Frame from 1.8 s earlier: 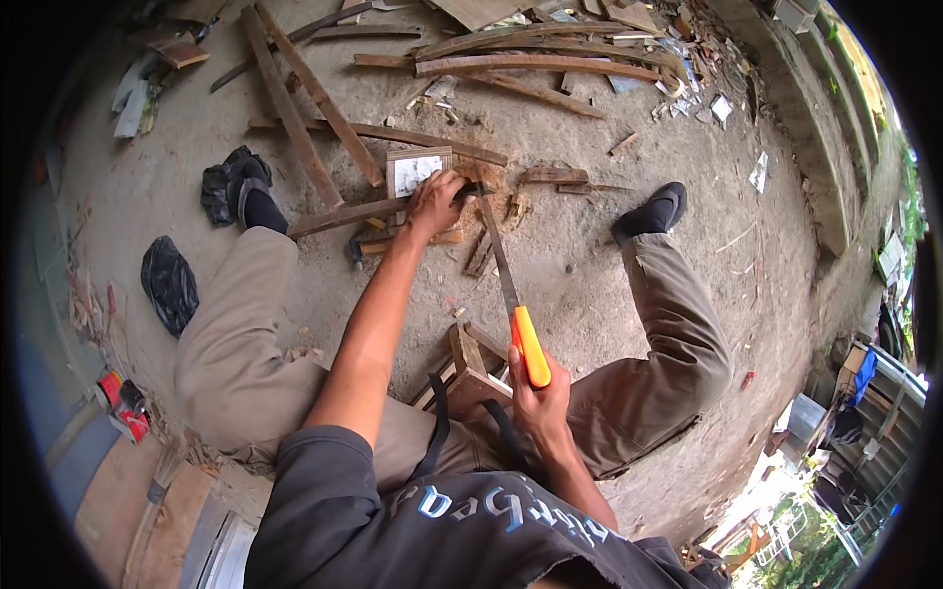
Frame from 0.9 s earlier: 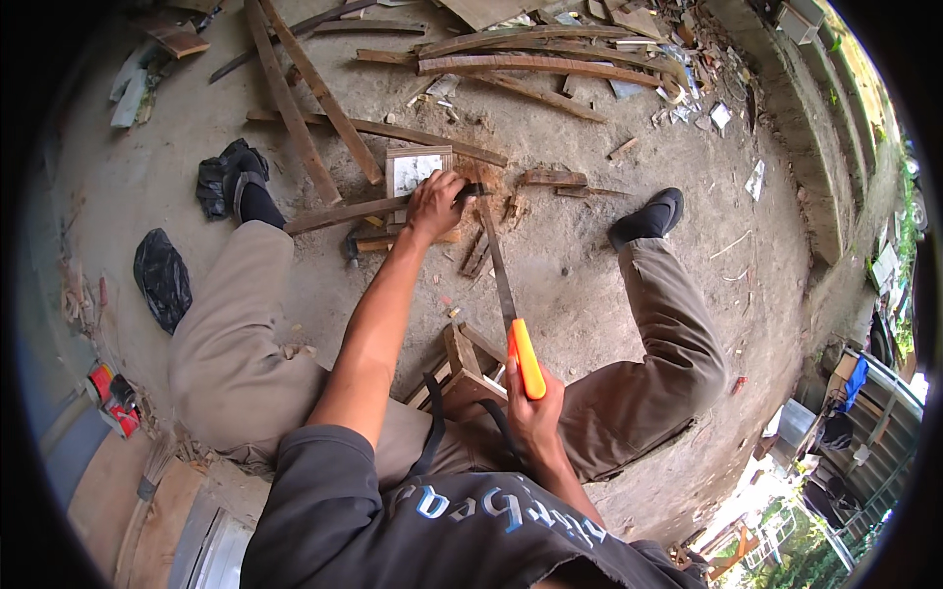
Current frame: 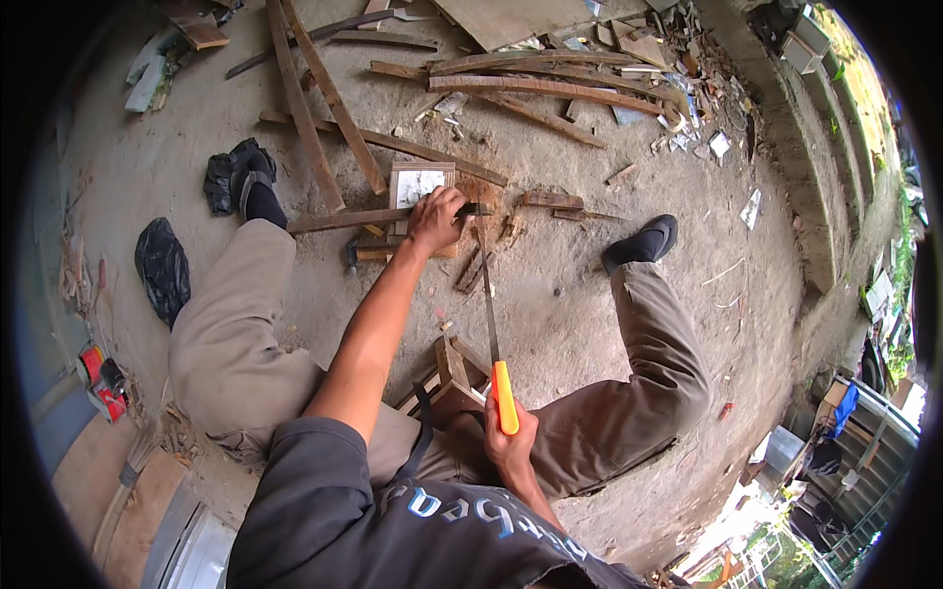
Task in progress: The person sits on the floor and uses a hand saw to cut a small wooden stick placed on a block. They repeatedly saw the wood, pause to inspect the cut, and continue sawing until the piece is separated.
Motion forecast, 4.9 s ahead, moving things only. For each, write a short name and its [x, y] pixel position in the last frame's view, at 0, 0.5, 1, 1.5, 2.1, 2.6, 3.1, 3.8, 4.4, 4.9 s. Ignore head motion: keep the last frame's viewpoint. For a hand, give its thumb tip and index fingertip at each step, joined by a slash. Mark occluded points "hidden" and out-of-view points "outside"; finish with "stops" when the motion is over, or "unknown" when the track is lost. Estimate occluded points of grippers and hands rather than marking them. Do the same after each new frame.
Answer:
hand saw with orange handle: [495, 342] [495, 326] [496, 316] [499, 337] [504, 315] [497, 325] [496, 322] [502, 314] [502, 290] [495, 343]
left hand: [471, 220]/[462, 201] [468, 212]/[462, 198] [467, 212]/[462, 198] [472, 210]/[465, 199] [472, 209]/[463, 189] [458, 216]/[450, 200] [437, 219]/[402, 200] [427, 223]/[384, 221] [423, 208]/[384, 215] [414, 210]/[388, 183]
right hand: [492, 395]/[492, 399] [490, 380]/[491, 384] [494, 376]/[494, 377] [494, 391]/[497, 395] [504, 368]/[505, 381] [490, 374]/[495, 379] [489, 373]/[495, 374] [506, 363]/[509, 370] [509, 345]/[515, 355] [487, 392]/[496, 396]

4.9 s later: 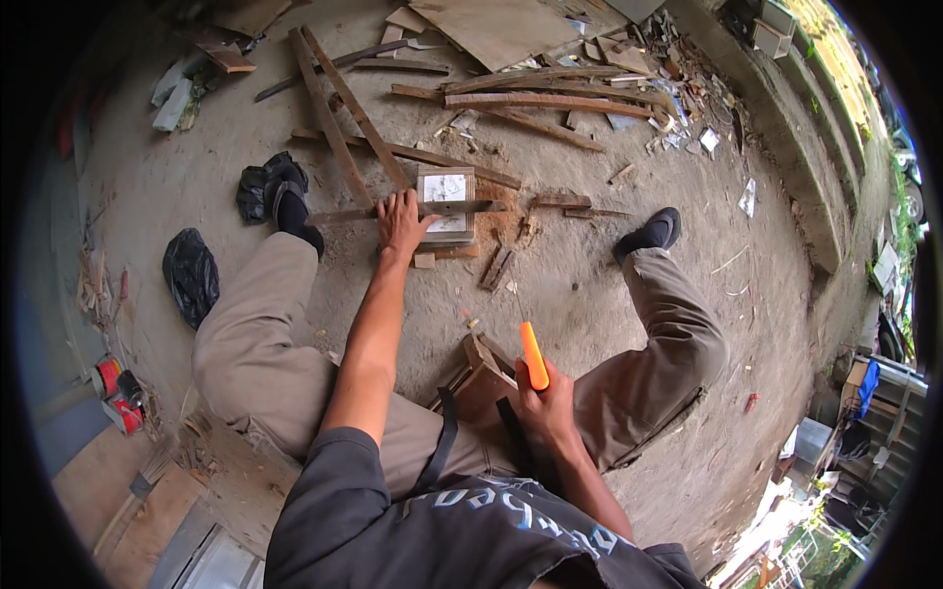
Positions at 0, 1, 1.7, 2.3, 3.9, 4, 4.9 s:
short dark wooden stick: [404, 211] [408, 200] [415, 200] [416, 210] [418, 229] stops
left hand: [438, 217]/[414, 193] [453, 205]/[435, 202] [463, 221]/[451, 195] [464, 199]/[453, 205] [467, 184]/[448, 167] [471, 191]/[453, 171] [474, 189]/[458, 173]

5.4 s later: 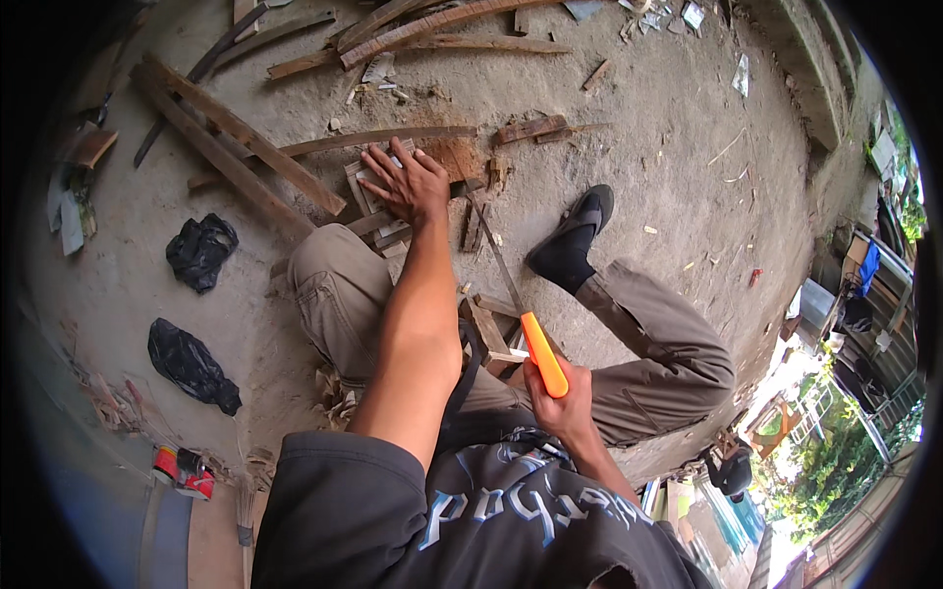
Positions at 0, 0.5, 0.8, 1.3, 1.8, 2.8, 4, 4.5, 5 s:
hand saw with orange handle: [520, 305] [516, 313] [524, 303] [530, 306] [536, 305] [532, 312] [543, 308] [524, 266] [533, 284]
short dark wooden stick: [376, 222] [375, 228] [379, 214] [374, 214] [378, 215] [397, 235] [392, 240] stops
right hand: [526, 369]/[532, 373] [530, 379]/[530, 378] [531, 378]/[532, 376] [541, 371]/[544, 374] [543, 368]/[557, 375] [551, 377]/[566, 386] [562, 376]/[577, 388] [539, 326]/[553, 333] [545, 348]/[559, 355]

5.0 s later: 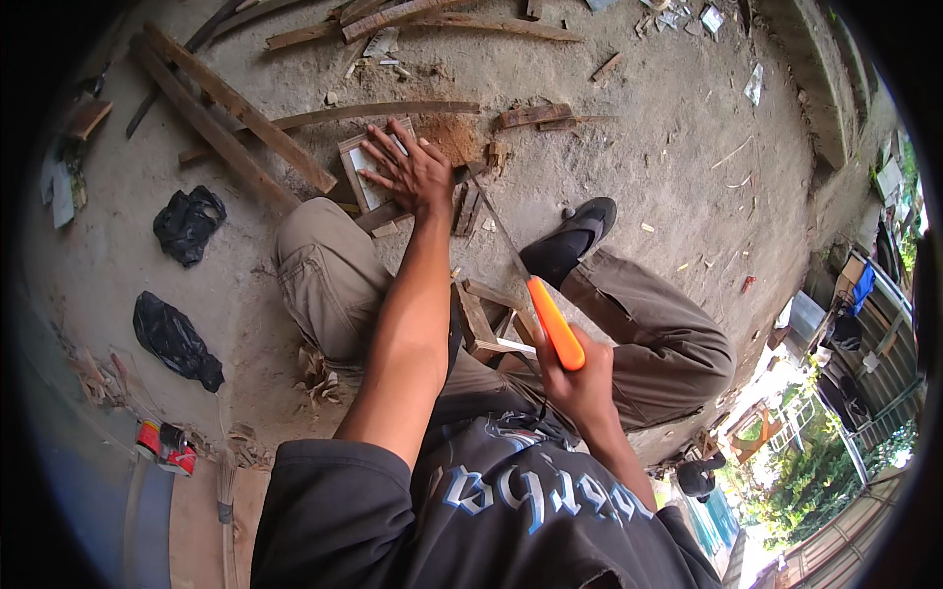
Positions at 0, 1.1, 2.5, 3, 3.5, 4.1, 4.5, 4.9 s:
hand saw with orange handle: [525, 271] [534, 295] [519, 280] [521, 257] [502, 235] [528, 299] [507, 233] [504, 248]
right hand: [533, 338]/[547, 346] [548, 354]/[556, 361] [528, 354]/[533, 348] [527, 325]/[534, 331] [511, 290]/[516, 298] [532, 361]/[535, 365] [511, 301]/[513, 303] [505, 310]/[508, 319]

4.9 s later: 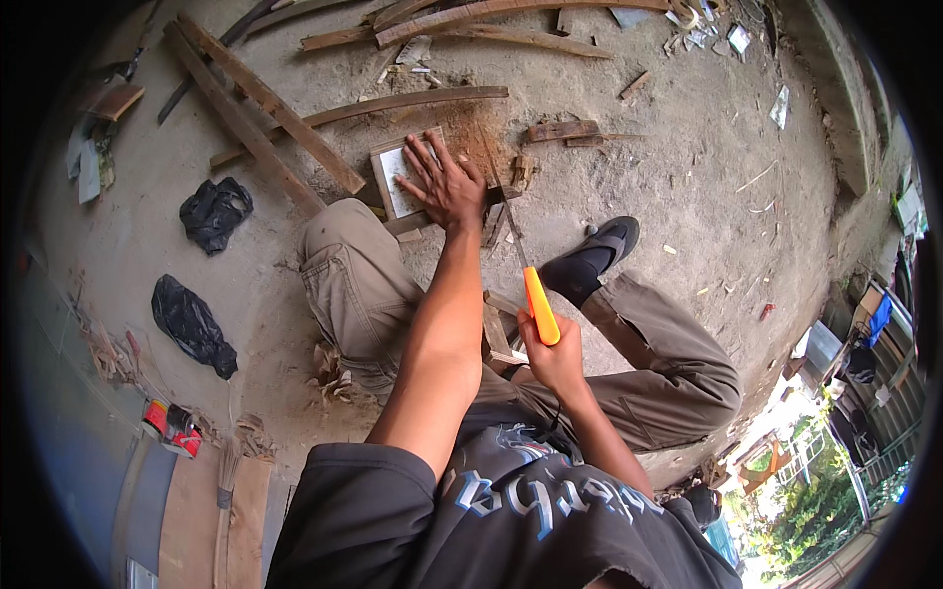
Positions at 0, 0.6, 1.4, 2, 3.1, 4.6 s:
hand saw with orange handle: [523, 258] [531, 262] [542, 319] [526, 278] [507, 271] [508, 267]
short dark wooden stick: [405, 224] [408, 224] [406, 227] [406, 228] [399, 211] [386, 181]
left hand: [461, 159]/[427, 130] [463, 163]/[425, 133] [456, 156]/[426, 131] [463, 175]/[438, 141] [466, 163]/[456, 143] [400, 170]/[377, 161]
right hand: [521, 319]/[523, 328] [538, 320]/[541, 335] [541, 371]/[545, 377] [528, 327]/[530, 335] [493, 317]/[495, 326] [494, 310]/[498, 315]

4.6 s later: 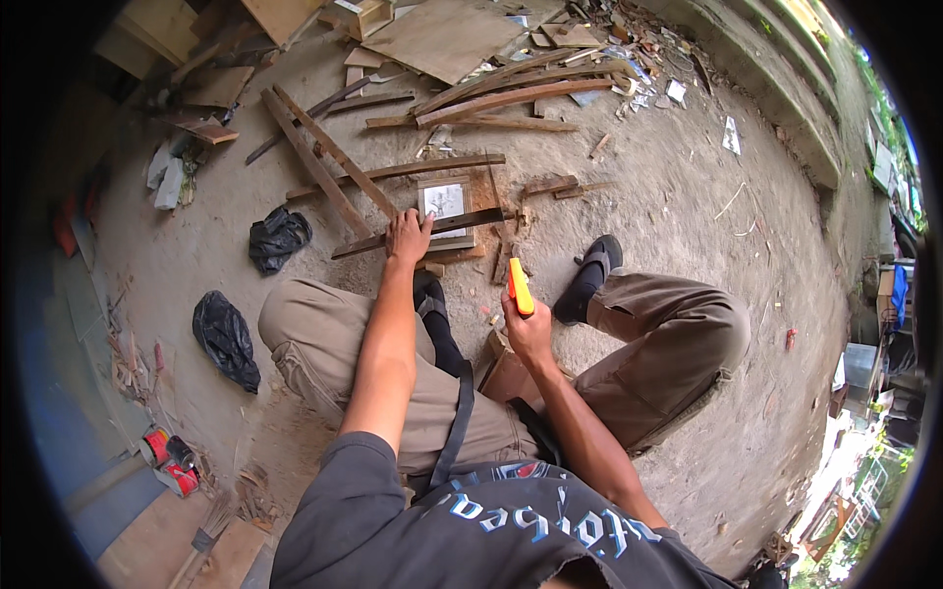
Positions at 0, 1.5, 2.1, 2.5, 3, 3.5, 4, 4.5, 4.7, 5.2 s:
hand saw with orange handle: [511, 256] [481, 253] [477, 249] [468, 248] [482, 231] [483, 240] [457, 237] [451, 224] [442, 211] [466, 212]
short dark wooden stick: [420, 231] [409, 224] [409, 224] [404, 220] [408, 224] [406, 224] [390, 227] stops
long wide wooden slat: [314, 166] [308, 133] [319, 120] stops
long narrow wooden slat: [334, 152] [325, 127] [333, 112] stops
left hand: [431, 215]/[415, 212] [395, 190]/[344, 195] [393, 183]/[374, 180] [396, 195]/[389, 210] [394, 205]/[393, 216] [391, 204]/[390, 216] [406, 197]/[403, 211] [404, 205]/[405, 215] [399, 209]/[402, 221] [402, 196]/[400, 208]
right hand: [504, 295]/[508, 307] [474, 296]/[484, 307] [470, 294]/[478, 304] [456, 288]/[466, 298] [476, 270]/[487, 280] [476, 278]/[489, 290] [456, 287]/[469, 296] [451, 268]/[461, 277] [448, 262]/[458, 268] [482, 242]/[488, 256]

